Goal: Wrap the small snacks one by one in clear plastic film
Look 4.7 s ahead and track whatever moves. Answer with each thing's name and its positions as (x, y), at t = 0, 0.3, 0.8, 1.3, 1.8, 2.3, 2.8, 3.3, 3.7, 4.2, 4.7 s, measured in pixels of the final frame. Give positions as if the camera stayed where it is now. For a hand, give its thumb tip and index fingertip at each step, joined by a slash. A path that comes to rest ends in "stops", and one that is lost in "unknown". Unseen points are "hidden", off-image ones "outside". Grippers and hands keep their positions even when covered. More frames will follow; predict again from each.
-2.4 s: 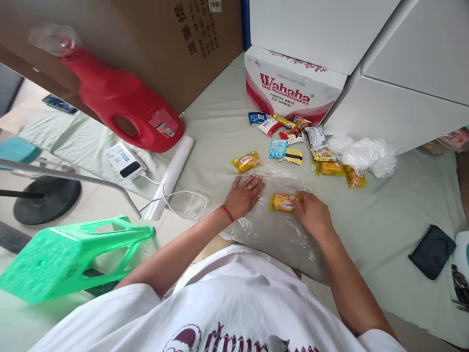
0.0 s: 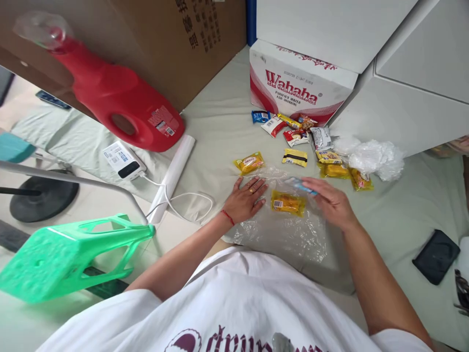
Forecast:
light blue snack packet: (304, 187) (286, 203) (292, 201) (287, 202) (286, 203) (287, 208) (287, 207) (287, 208) (284, 203) stops
clear plastic film sheet: (284, 219) (284, 219) (291, 215) (289, 221) (284, 223) (280, 221) (286, 216) (286, 211) (274, 202) (275, 196) (280, 201)
left hand: (263, 201)/(270, 186) (255, 199)/(261, 190) (284, 215)/(291, 210) (281, 219)/(289, 214) (275, 205)/(280, 185) (243, 220)/(252, 218) (277, 219)/(283, 217) (279, 215)/(280, 220) (244, 201)/(250, 179) (232, 177)/(232, 191) (274, 185)/(267, 187)
right hand: (311, 194)/(298, 185) (299, 210)/(284, 208) (293, 180)/(293, 164) (295, 213)/(285, 212) (291, 215)/(282, 212) (296, 233)/(287, 223) (291, 250)/(287, 237) (298, 208)/(291, 206) (294, 197)/(288, 198) (295, 199)/(291, 192) (295, 204)/(283, 196)

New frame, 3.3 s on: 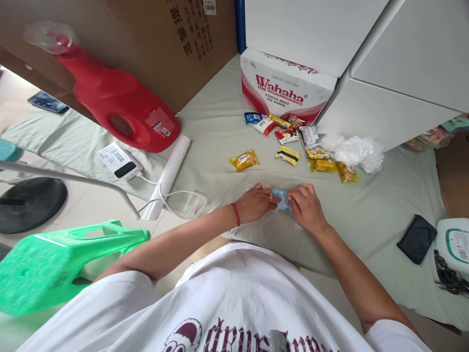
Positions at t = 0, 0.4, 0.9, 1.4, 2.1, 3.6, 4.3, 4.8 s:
yellow cake snack packet: (280, 194) (276, 190) hidden hidden (291, 203) (286, 205) (315, 209) (357, 180)
clear plastic film sheet: (278, 199) (267, 192) (267, 187) (273, 192) (289, 201) (286, 205) (315, 209) (358, 179)
left hand: (273, 207)/(275, 212) (240, 192)/(244, 173) (228, 172)/(228, 185) (268, 179)/(262, 181) (280, 203)/(281, 203) (279, 220)/(290, 213) (290, 215)/(284, 203) (231, 219)/(237, 211)
right hand: (290, 197)/(284, 198) (286, 190)/(281, 191) (288, 192)/(284, 186) (288, 196)/(277, 190) (298, 193)/(294, 187) (302, 208)/(291, 209) (326, 217)/(326, 212) unknown

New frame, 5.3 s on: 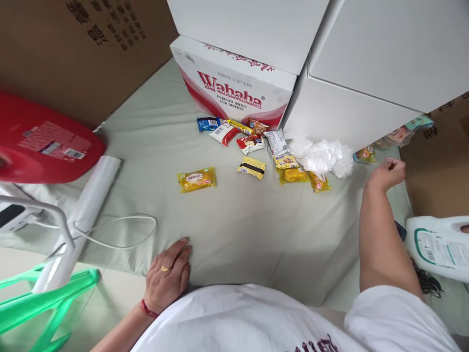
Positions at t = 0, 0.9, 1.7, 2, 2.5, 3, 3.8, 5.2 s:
clear plastic film sheet: hidden (288, 131) (212, 252) (251, 228) (247, 249) (246, 246) (239, 248) (244, 253)
folded clear plastic film: hidden hidden (234, 230) (226, 212) (240, 203) stops
left hand: (184, 261)/(193, 248) (181, 261)/(190, 254) (223, 242)/(221, 228) (212, 223)/(206, 190) (244, 241)/(244, 243) (244, 236)/(239, 237) (232, 229)/(229, 231) (240, 236)/(238, 241)

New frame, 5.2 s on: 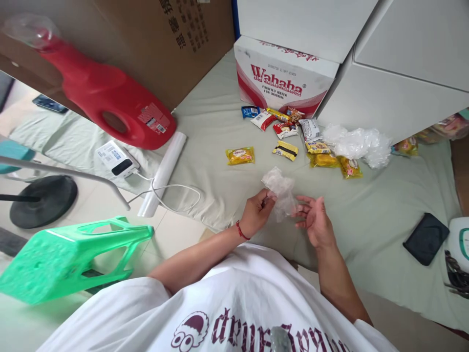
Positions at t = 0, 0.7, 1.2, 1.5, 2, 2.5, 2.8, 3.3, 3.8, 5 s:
clear plastic film sheet: (284, 204) (289, 212) (276, 214) (274, 207) (271, 218) (274, 220) (278, 218) (285, 212) stops
yellow packet with black stripe: (286, 150) (286, 150) (286, 150) (286, 150) (286, 150) (286, 150) (286, 150) (286, 150) (283, 197) (281, 206)
yellow patterned snack packet: (317, 147) (317, 147) (317, 147) (317, 147) (317, 147) (317, 147) (317, 147) (317, 147) (317, 147) (285, 208)
left hand: (277, 198)/(273, 204) (258, 196)/(253, 197) unknown
right hand: (316, 196)/(299, 199) (323, 210)/(322, 207) (263, 194)/(260, 196) (285, 215)/(276, 215) (316, 236)/(315, 219) (310, 207)/(307, 208) (310, 206)/(308, 208) (308, 165)/(308, 156) (286, 202)/(284, 184) (280, 206)/(283, 188)

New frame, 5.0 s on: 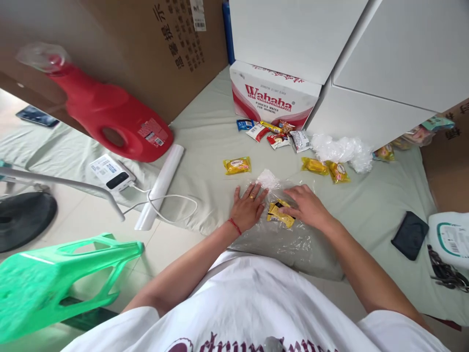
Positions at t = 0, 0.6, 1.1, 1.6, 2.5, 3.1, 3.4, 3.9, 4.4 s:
clear plastic film sheet: (287, 223) (287, 223) (287, 223) (275, 205) (275, 201) (271, 206) (270, 210) (271, 207) (282, 217)
yellow packet with black stripe: (278, 212) (283, 208) (273, 210) (273, 210) (275, 207) (270, 206) (267, 210) (271, 213) (271, 209)
yellow patterned snack packet: (283, 213) (282, 213) (272, 215) (272, 215) hidden hidden hidden hidden hidden
left hand: (263, 204)/(267, 190) (262, 203)/(267, 190) (244, 242)/(249, 231) (239, 216)/(241, 220) (269, 214)/(276, 207) (255, 216)/(260, 219) (247, 202)/(242, 198) (269, 205)/(273, 210) (274, 215)/(266, 205)
right hand: (278, 212)/(280, 195) (283, 217)/(278, 199) (289, 242)/(284, 230) (301, 222)/(301, 229) (280, 184)/(280, 186) (275, 221)/(259, 212) (276, 227)/(260, 218) (280, 227)/(268, 224) (295, 221)/(296, 222)

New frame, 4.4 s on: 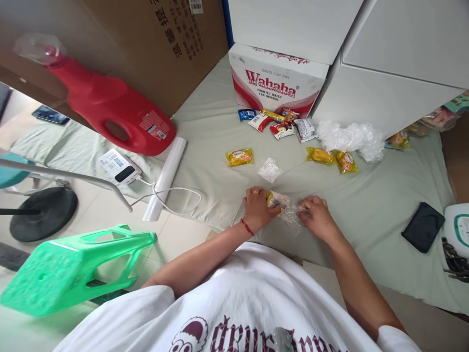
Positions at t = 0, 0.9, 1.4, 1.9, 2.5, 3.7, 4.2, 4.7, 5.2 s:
clear plastic film sheet: (286, 208) (406, 183) (411, 162) (417, 139) stops
folded clear plastic film: (270, 170) (270, 170) (270, 170) (270, 170) (270, 170) (270, 170) (270, 170) (333, 134) hidden
yellow patterned snack packet: hidden (408, 182) (412, 162) (417, 139) stops
clear plastic film sheet: hidden hidden hidden (366, 131) (313, 162) (269, 186) (264, 205) (263, 200) (268, 199)
left hand: (278, 207)/(270, 197) (244, 212)/(249, 208) (236, 214)/(242, 210) (237, 214)/(243, 210) (248, 206)/(250, 206) (266, 190)/(261, 191) (269, 198)/(267, 197) (260, 194)/(262, 199) (267, 198)/(265, 197)
right hand: (299, 212)/(301, 214) (408, 179)/(413, 179) unknown

